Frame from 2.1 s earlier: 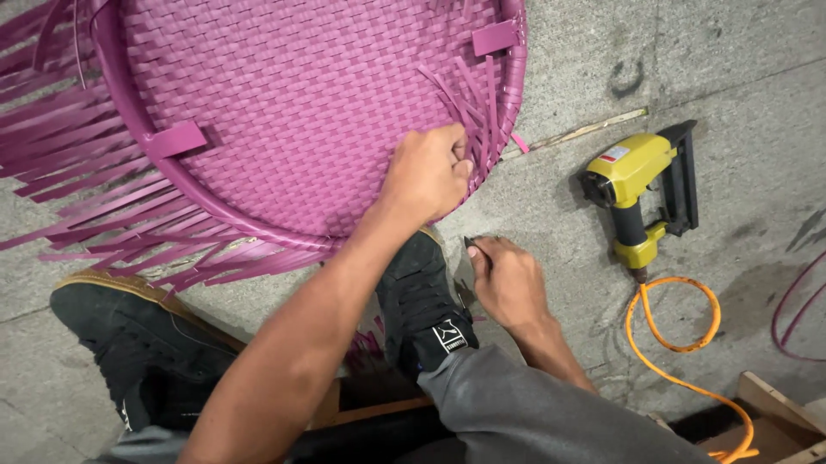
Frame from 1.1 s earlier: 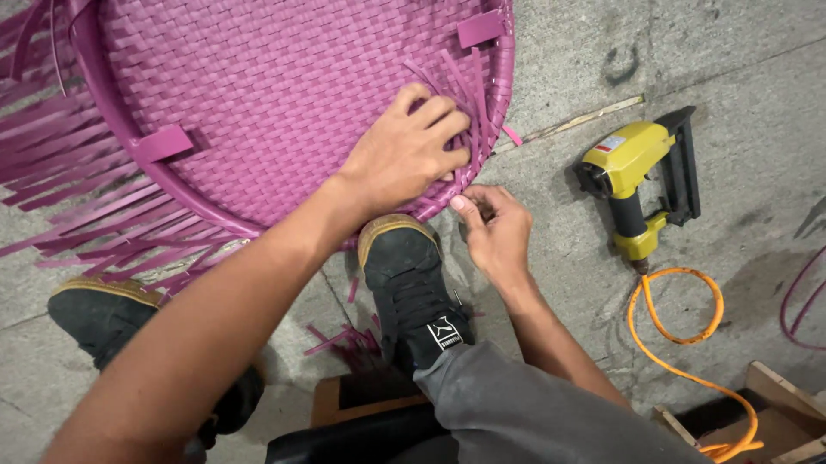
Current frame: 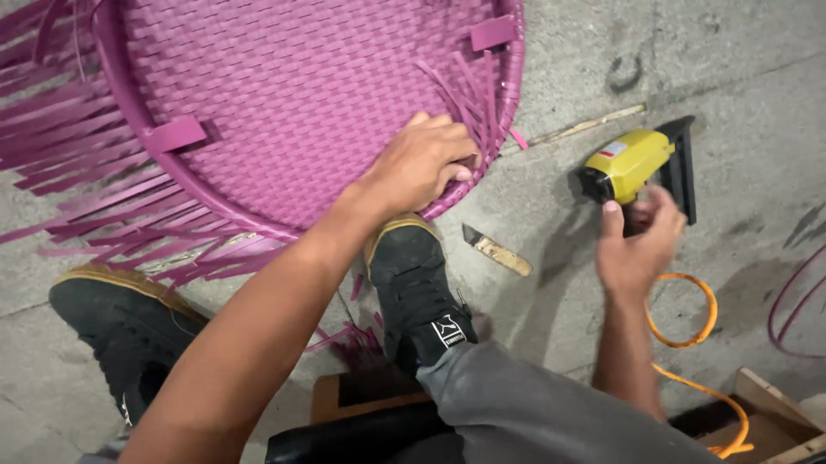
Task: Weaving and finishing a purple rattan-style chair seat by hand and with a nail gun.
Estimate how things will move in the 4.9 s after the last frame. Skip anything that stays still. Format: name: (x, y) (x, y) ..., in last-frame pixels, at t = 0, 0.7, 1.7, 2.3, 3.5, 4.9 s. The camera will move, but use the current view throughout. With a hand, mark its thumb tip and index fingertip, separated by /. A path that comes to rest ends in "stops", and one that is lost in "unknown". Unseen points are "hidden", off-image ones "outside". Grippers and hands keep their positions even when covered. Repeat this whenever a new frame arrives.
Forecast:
round purple woven chair seat: (310, 88) (339, 99) (301, 69) (305, 68) (311, 77) (321, 69)
yellow pneumatic nail gun: (636, 174) (584, 241) (497, 264) (493, 252) (496, 252) (604, 203)
left hand: (469, 178)/(473, 161) (470, 183)/(472, 161) (463, 179)/(461, 170) (459, 180)/(457, 173) (459, 180)/(461, 173) (323, 255)/(339, 240)
right hand: (620, 205)/(646, 192) (581, 289)/(587, 265) (493, 317)/(499, 302) (480, 307)/(486, 296) (484, 309)/(496, 305) (563, 238)/(620, 206)

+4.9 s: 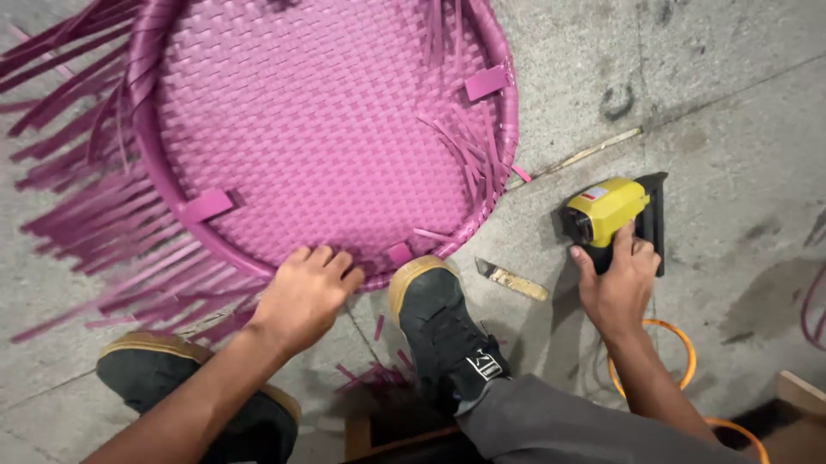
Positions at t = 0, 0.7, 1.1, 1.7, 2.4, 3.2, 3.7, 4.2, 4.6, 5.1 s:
round purple woven chair seat: (323, 119) (294, 82) (238, 27) (257, 70) (271, 87) (299, 107) (305, 116) (288, 106) (274, 107) (279, 113)
yellow pneumatic nail gun: (612, 217) (603, 218) (599, 220) (591, 231) (581, 233) (465, 264) (414, 185) (595, 236) (553, 244) (541, 240)
left hand: (339, 294)/(353, 278) (431, 165)/(407, 119) (386, 155)/(369, 103) (369, 189)/(358, 164) (377, 178)/(390, 137) (390, 172)/(384, 152) (387, 172)/(394, 138) (392, 162)/(383, 118) (401, 123)/(395, 107) (401, 124)/(387, 108)
right hand: (575, 253)/(628, 217) (569, 241)/(642, 194) (571, 241)/(639, 196) (409, 157)/(406, 125) (583, 236)/(639, 194) (502, 229)/(505, 155) (459, 159)/(492, 50) (589, 235)/(652, 181) (540, 260)/(595, 208) (528, 259)/(577, 208)

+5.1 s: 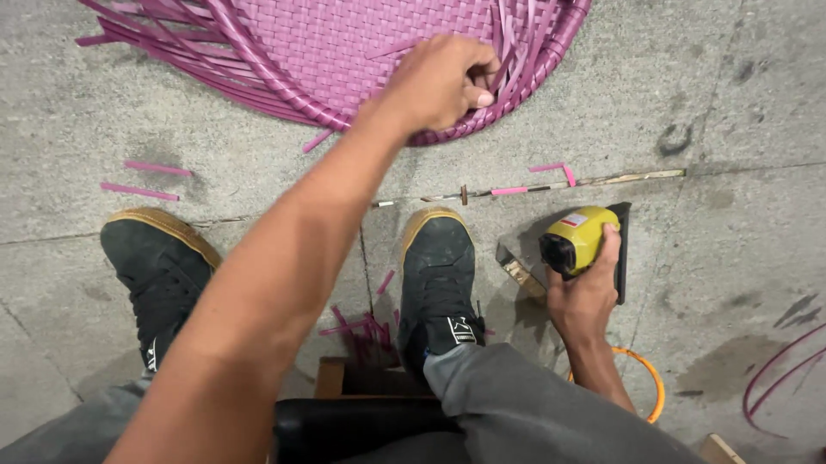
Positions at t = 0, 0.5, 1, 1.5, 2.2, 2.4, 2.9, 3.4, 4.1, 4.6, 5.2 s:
round purple woven chair seat: (381, 41) (385, 43) (384, 41) (386, 39) (404, 63) (419, 78) (373, 115) (367, 124) (368, 121) (390, 43) (381, 15)
yellow pneumatic nail gun: (583, 242) (578, 242) (577, 240) (575, 240) (603, 241) (551, 172) (509, 149) (499, 150) (523, 151) (665, 215) (661, 229)
small wooden-handled knife: (519, 271) (519, 271) (519, 271) (519, 271) (519, 271) (519, 271) (519, 271) (519, 271) (519, 271) (519, 271) (500, 239)
left hand: (491, 93)/(485, 72) (489, 103)/(483, 84) (488, 102)/(489, 83) (491, 103)/(485, 81) (467, 142)/(465, 112) (465, 145)/(464, 119) (469, 143)/(469, 115) (467, 141)/(468, 115) (472, 139)/(472, 119) (468, 136)/(474, 113) (454, 115)/(453, 105)
right hand: (552, 262)/(617, 226) (547, 263)/(608, 223) (546, 261)/(607, 224) (547, 260)/(605, 223) (582, 258)/(615, 206) (565, 203)/(566, 156) (522, 148)/(537, 133) (511, 147)/(513, 111) (506, 147)/(527, 125) (640, 239)/(708, 186) (507, 264)/(521, 258)

